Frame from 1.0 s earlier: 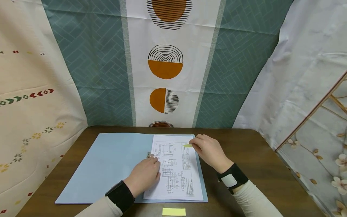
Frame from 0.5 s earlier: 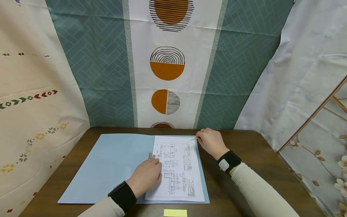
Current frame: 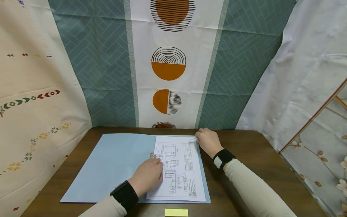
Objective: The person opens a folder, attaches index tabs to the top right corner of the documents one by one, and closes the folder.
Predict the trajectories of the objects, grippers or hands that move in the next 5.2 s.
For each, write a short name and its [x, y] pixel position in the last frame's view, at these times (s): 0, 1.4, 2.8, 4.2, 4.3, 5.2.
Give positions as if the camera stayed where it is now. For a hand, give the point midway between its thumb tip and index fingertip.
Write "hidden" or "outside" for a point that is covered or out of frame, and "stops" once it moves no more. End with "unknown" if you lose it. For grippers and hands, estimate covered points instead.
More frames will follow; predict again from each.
left hand: [160, 171] [160, 170] [162, 170] [196, 152] [196, 151] [192, 149]
right hand: [196, 138] [197, 139] [198, 144] stops

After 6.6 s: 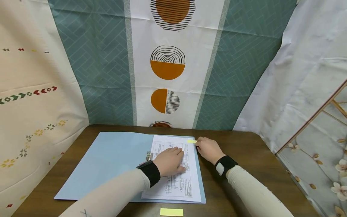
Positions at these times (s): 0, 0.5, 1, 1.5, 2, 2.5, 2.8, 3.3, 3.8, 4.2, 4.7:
yellow index tab: [191, 142] [191, 142] [191, 142] [191, 142] [191, 142] [195, 136] [167, 120] [146, 127] [122, 135] [130, 130] [120, 136]
white sheet with technical drawing: [173, 177] [173, 177] [173, 177] [170, 168] [172, 167] [174, 163] [160, 160] [137, 158] [133, 164] stops
left hand: [183, 161] [183, 177] [182, 194] [181, 194] [177, 188] [162, 174] [145, 174] [117, 177] [105, 188] [111, 200] [153, 182]
right hand: [195, 147] [196, 156] [198, 171] [200, 183] [200, 187] stops

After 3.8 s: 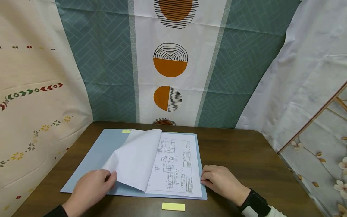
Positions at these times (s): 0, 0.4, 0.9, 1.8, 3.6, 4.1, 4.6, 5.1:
yellow index tab: [126, 131] [133, 126] [125, 131] stops
white sheet with technical drawing: [136, 158] [137, 156] [136, 155] [128, 157] [134, 158] stops
pad of yellow index tabs: [173, 207] [173, 207] [173, 207] [173, 207] [173, 207] [177, 206] [180, 201] [178, 185]
left hand: [109, 182] [115, 194] [155, 177] [163, 168] [169, 208] [170, 207] [174, 205] [174, 187]

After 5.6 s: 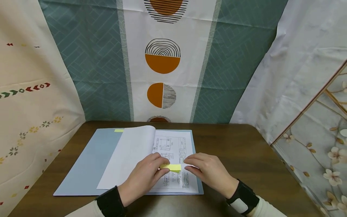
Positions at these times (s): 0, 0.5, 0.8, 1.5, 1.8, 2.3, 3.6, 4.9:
pad of yellow index tabs: [171, 168] [173, 167] [173, 167] [173, 169] [174, 170] [175, 171] [171, 182] [171, 204]
yellow index tab: hidden hidden hidden [175, 167] [175, 167] [176, 167] [173, 159] [174, 161]
left hand: [168, 170] [171, 169] [170, 171] [170, 172] [170, 172] [171, 175] [168, 186] [165, 208]
right hand: [184, 168] [177, 170] [178, 170] [179, 169] [179, 168] [180, 166] [184, 159] [185, 161]

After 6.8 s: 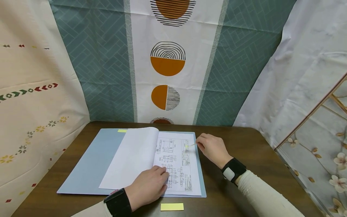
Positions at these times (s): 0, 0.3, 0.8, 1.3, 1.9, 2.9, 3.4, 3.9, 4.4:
yellow index tab: [188, 146] [189, 140] [191, 137] stops
left hand: [166, 183] [166, 183] [166, 183] [167, 183] [167, 183] [167, 184] [167, 183] [166, 183] [178, 159]
right hand: [196, 145] [195, 138] [197, 134] [196, 134] [198, 136] [197, 140] stops

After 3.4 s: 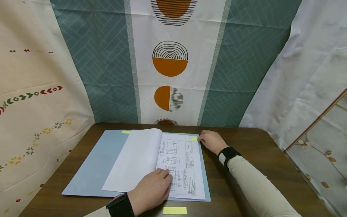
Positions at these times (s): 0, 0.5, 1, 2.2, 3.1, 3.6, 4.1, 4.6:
left hand: [170, 186] [168, 186] [181, 161] [195, 146] [195, 147] [193, 145] [191, 145] [187, 153]

